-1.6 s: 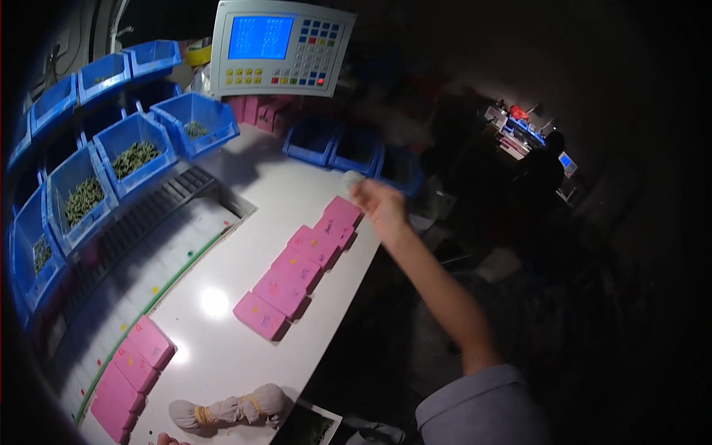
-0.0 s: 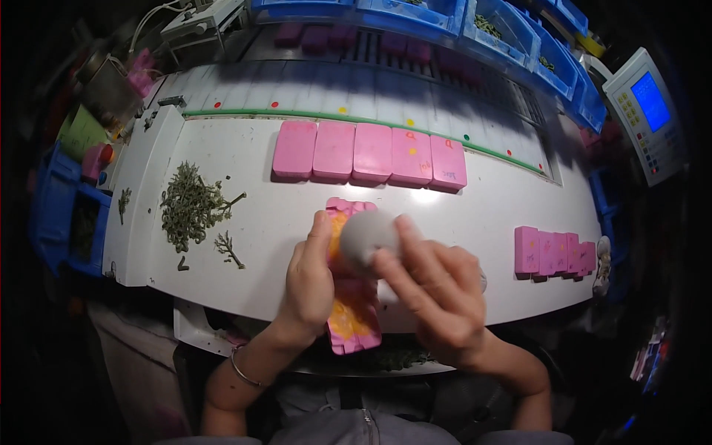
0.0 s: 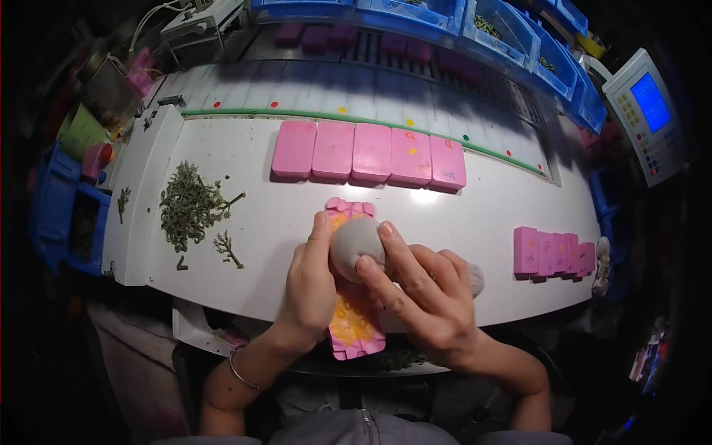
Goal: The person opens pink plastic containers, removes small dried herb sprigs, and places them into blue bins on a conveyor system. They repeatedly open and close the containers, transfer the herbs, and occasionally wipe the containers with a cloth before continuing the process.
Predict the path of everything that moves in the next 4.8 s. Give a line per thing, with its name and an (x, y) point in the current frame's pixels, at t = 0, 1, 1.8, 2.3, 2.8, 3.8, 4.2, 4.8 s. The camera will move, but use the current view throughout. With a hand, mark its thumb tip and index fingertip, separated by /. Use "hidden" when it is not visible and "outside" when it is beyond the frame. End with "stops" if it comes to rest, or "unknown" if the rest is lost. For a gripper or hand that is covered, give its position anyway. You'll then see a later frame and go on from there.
gray cloth pouch tied with rubber bands: (376, 250) (393, 236) (386, 258) (399, 247) (445, 245) stops
pink mold with yellow interior: (353, 285) (337, 295) (346, 282) (352, 285) (373, 287) (264, 171) (197, 67) hidden
left hand: (312, 210)/(369, 242) (309, 231)/(366, 260) (309, 229)/(347, 245) (327, 228)/(373, 261) (333, 253)/(375, 272) (237, 139)/(278, 152) (201, 69)/(186, 69) (317, 128)/(319, 106)
right hand: (392, 288)/(371, 254) (421, 278)/(405, 225) (401, 297)/(379, 270) (425, 295)/(408, 250) (389, 308)/(397, 249) (386, 262)/(388, 225) (430, 286)/(422, 270) (467, 207)/(471, 164)

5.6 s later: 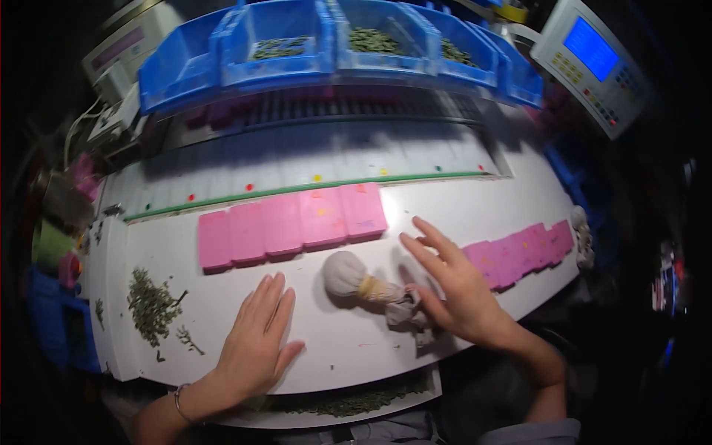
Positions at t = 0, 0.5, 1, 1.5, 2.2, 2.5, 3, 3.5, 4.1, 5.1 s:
pink mold with purple interior: (363, 210) (363, 210) (363, 210) (363, 210) (363, 210) (366, 210) (336, 343) (335, 362) (329, 361) (330, 352)
left hand: (295, 346)/(290, 293) (334, 427)/(354, 404) (334, 414)/(351, 405) (328, 407)/(339, 402) (332, 396)/(348, 384) (349, 382)/(362, 371) (348, 370)/(322, 309) (346, 378)/(317, 328) (322, 372)/(315, 366) (299, 330)/(279, 341)
right hand: (413, 289)/(408, 239) (421, 333)/(421, 294) (411, 338)/(416, 298) (400, 322)/(409, 280) (416, 299)/(417, 269) (382, 228)/(368, 172) (351, 381)/(347, 342) (344, 362)/(338, 371) (344, 358)/(340, 369) (335, 365)/(352, 340)

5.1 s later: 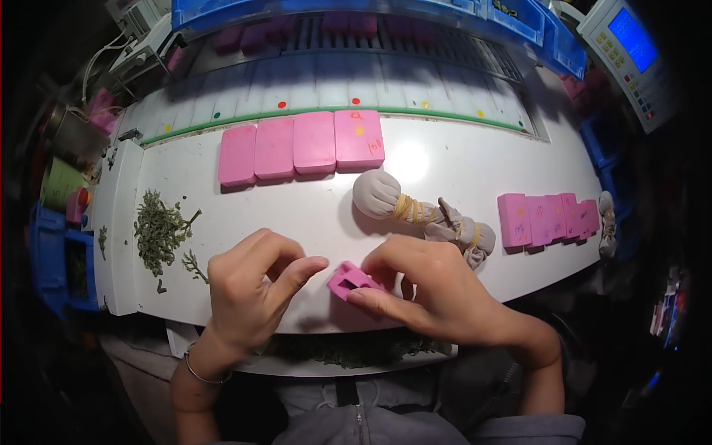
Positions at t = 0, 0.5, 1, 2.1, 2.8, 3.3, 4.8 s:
pink mold with purple interior: (354, 285) (379, 293) (392, 298) (372, 299) (358, 278) (354, 306) (351, 331)
small green branched sprig: hidden hidden hidden (386, 293) (357, 248) (363, 290) (365, 292)
left hand: (321, 255)/(296, 268) (382, 306)/(359, 303) (393, 305)/(379, 319) (358, 313)/(339, 339) (318, 221)/(388, 250) (327, 246)/(387, 287) (379, 306)/(376, 291)
right hand: (358, 301)/(379, 274) (386, 269)/(385, 294) (393, 301)/(400, 301) (399, 293)/(407, 293) (352, 366)/(328, 342) (385, 280)/(388, 263) (393, 312)/(398, 302)

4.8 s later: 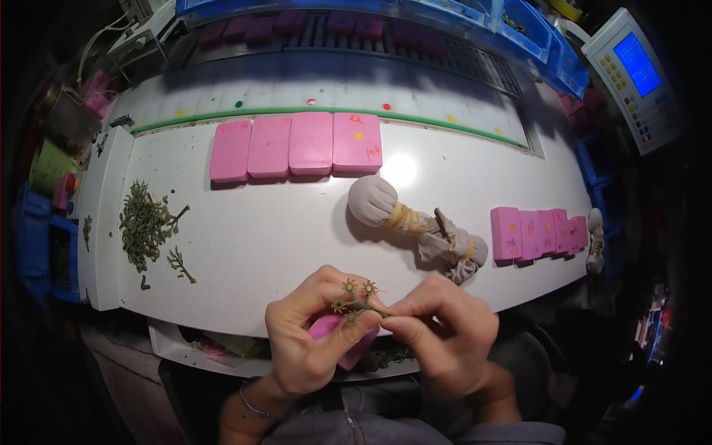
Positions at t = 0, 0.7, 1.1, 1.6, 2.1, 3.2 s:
pink mold with purple interior: (343, 339) (337, 311) hidden hidden hidden (347, 246)
small green branched sprig: (358, 300) (364, 263) (307, 204) hidden hidden hidden
left hand: (373, 315)/(370, 300) (365, 275)/(356, 271) (310, 213)/(307, 213) (285, 201)/(301, 197) (261, 209)/(293, 208) (310, 174)/(360, 203)
right hand: (387, 322)/(392, 312) (382, 269)/(377, 282) (323, 205)/(328, 223) outside (604, 94)/(611, 94) (636, 114)/(667, 139)

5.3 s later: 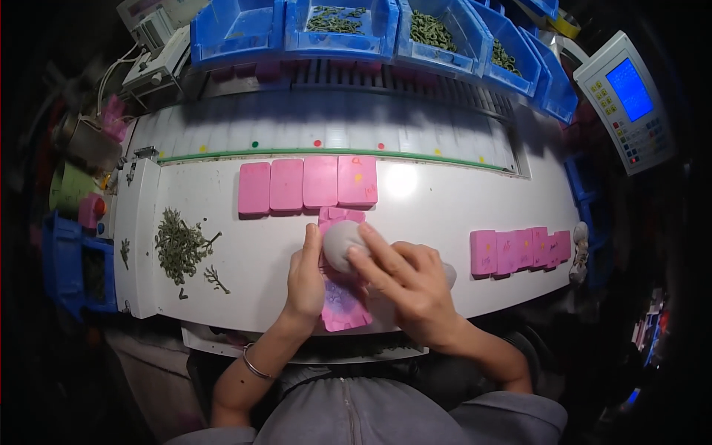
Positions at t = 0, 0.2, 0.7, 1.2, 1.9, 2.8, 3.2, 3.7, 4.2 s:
gray cloth pouch tied with rubber bands: (358, 249) (357, 282) (351, 281) (418, 263) stops
pink mold with purple interior: (344, 276) (337, 258) (336, 250) (327, 262) (346, 270) (169, 113) hidden hidden hidden
pink mold with blue interior: (357, 180) (357, 180) (357, 180) (357, 180) (357, 180) (357, 186) (331, 262) (327, 285) (330, 281)
left hand: (305, 222)/(354, 242) (303, 229)/(342, 220) (295, 221)/(344, 227) (286, 228)/(338, 244) (327, 265)/(330, 235) (180, 113)/(167, 109) (340, 288)/(332, 225) (340, 310)/(316, 256) (328, 298)/(314, 298)
right hand: (383, 285)/(360, 249) (400, 314)/(364, 281) (390, 317)/(354, 283) (360, 282)/(361, 229) (357, 276)/(358, 250) (370, 210)/(368, 148) (348, 295)/(353, 251) (334, 287)/(329, 300) (339, 276)/(335, 299)

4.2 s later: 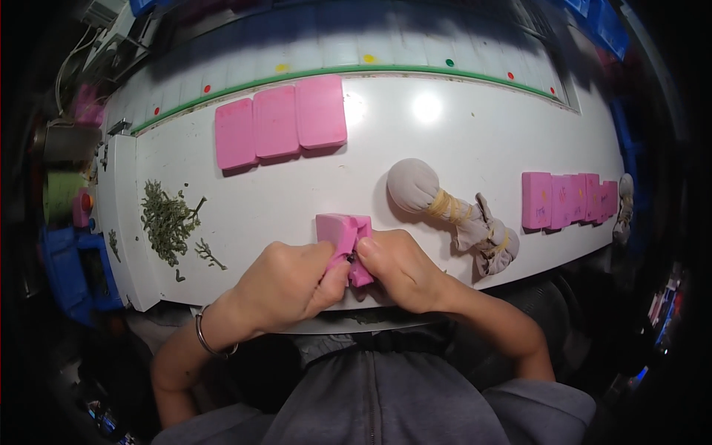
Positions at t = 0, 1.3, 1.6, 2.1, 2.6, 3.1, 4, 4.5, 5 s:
pink mold with blue interior: (346, 247) (345, 245) (321, 244) (322, 290) (329, 275) (345, 313) (341, 307) (344, 287) (309, 286)
small green branched sprig: hidden hidden (316, 206) (321, 256) (350, 265) (333, 227) (338, 239) (344, 226) (405, 141)
left hand: (345, 269)/(327, 269) (297, 240)/(292, 219) (256, 176)/(355, 185) (264, 194)/(358, 248) (283, 181)/(375, 234) (353, 252)/(361, 239) (353, 254)/(346, 241) (358, 238)/(346, 229) (283, 227)/(302, 226)
right hand: (357, 242)/(355, 268) (390, 243)/(367, 215) (355, 299)/(327, 259) (354, 251)/(347, 222) (389, 227)/(382, 232) (374, 262)/(368, 232) (377, 252)/(371, 257) (376, 243)/(365, 235) (434, 145)/(432, 153)

